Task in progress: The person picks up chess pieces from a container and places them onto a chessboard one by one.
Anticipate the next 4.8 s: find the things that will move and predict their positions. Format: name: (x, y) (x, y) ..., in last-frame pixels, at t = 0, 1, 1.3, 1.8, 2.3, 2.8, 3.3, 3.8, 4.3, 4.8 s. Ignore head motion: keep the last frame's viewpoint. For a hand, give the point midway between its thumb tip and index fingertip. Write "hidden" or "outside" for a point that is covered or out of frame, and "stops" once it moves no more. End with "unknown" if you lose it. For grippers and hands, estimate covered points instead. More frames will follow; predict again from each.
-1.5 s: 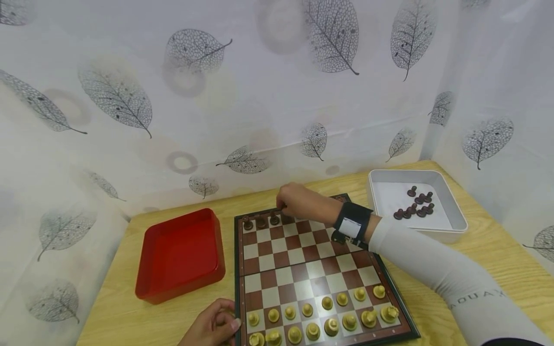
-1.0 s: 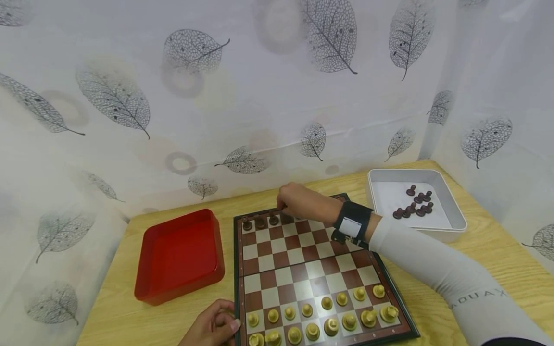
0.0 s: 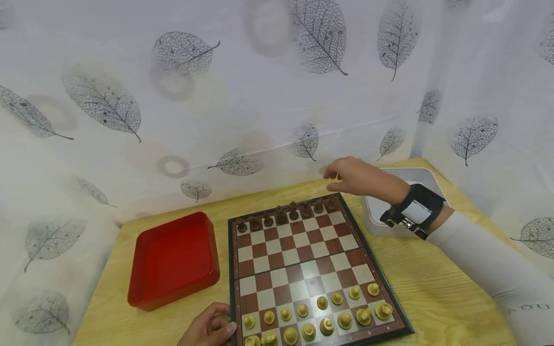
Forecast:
dark brown chess pawn: (391, 212) (391, 212) (390, 212) (389, 212) (389, 212) (394, 198) (377, 185) (350, 187) (329, 202) (331, 210)
right hand: (325, 185) (386, 210) (388, 212) (387, 212) (387, 211) (391, 195) (374, 183) (347, 187) (327, 199) (327, 208)

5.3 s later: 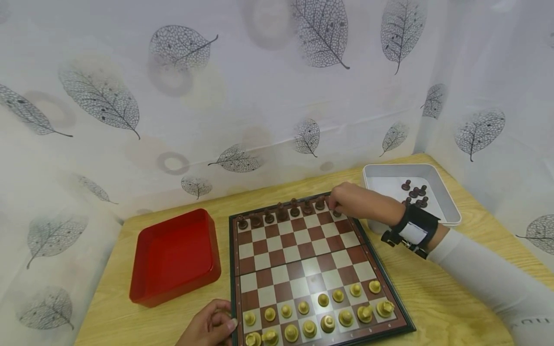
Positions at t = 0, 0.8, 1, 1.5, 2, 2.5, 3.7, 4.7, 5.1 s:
right hand: (333, 211) (333, 213) (334, 213) (335, 213) (337, 208) (362, 195) (403, 209) (400, 207) (398, 206)

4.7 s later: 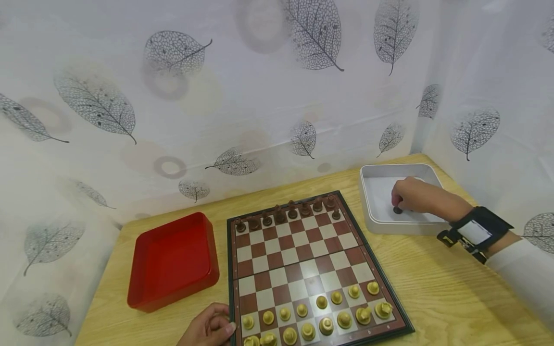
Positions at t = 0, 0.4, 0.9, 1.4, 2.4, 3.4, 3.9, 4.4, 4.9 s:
dark brown chess pawn: (398, 209) (396, 208) (386, 200) (361, 200) (326, 210) (321, 221) stops
right hand: (397, 207) (395, 207) (384, 200) (357, 199) (323, 208) (319, 218) (318, 218) (318, 218) (325, 209)

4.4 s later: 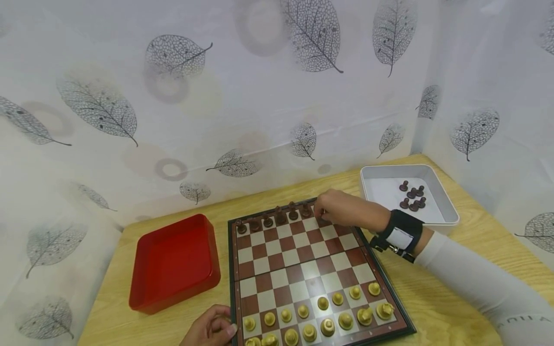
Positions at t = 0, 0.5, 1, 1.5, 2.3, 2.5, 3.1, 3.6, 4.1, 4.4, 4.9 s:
dark brown chess pawn: (404, 204) (404, 204) (404, 204) (404, 204) (404, 204) (404, 204) (405, 204) (405, 205) (403, 200) (398, 194) (381, 190)
right hand: (319, 219) (326, 210) (348, 197) (381, 187) (403, 197) (403, 200) (405, 203) (405, 202) (402, 197) (395, 192) (376, 186)

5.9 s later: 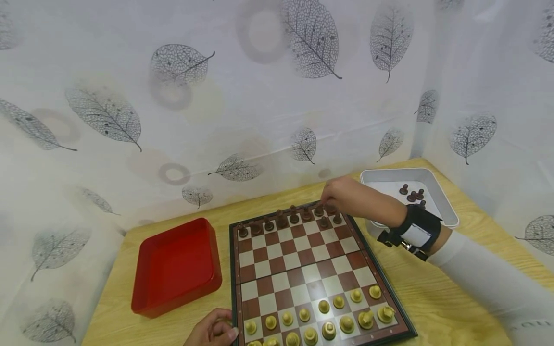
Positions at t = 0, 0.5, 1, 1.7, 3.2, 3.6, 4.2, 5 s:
dark brown chess pawn: (329, 209) (312, 217) (309, 224) stops
dark brown chess pawn: (414, 209) (414, 209) (414, 209) (414, 209) (414, 209) (414, 210) (413, 210) (386, 192)
right hand: (322, 205) (310, 213) (306, 222) (307, 226) (394, 197) unknown

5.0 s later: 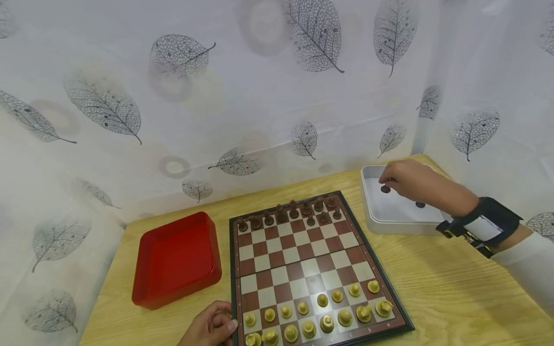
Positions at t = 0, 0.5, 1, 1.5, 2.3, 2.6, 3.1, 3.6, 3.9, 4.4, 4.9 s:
dark brown chess pawn: (386, 188) (342, 195) (305, 212) (296, 219) (296, 227) stops
right hand: (383, 186) (339, 193) (304, 211) (294, 222) (292, 226) (300, 219) (349, 198) (391, 190) (406, 194) (419, 202) (420, 202)

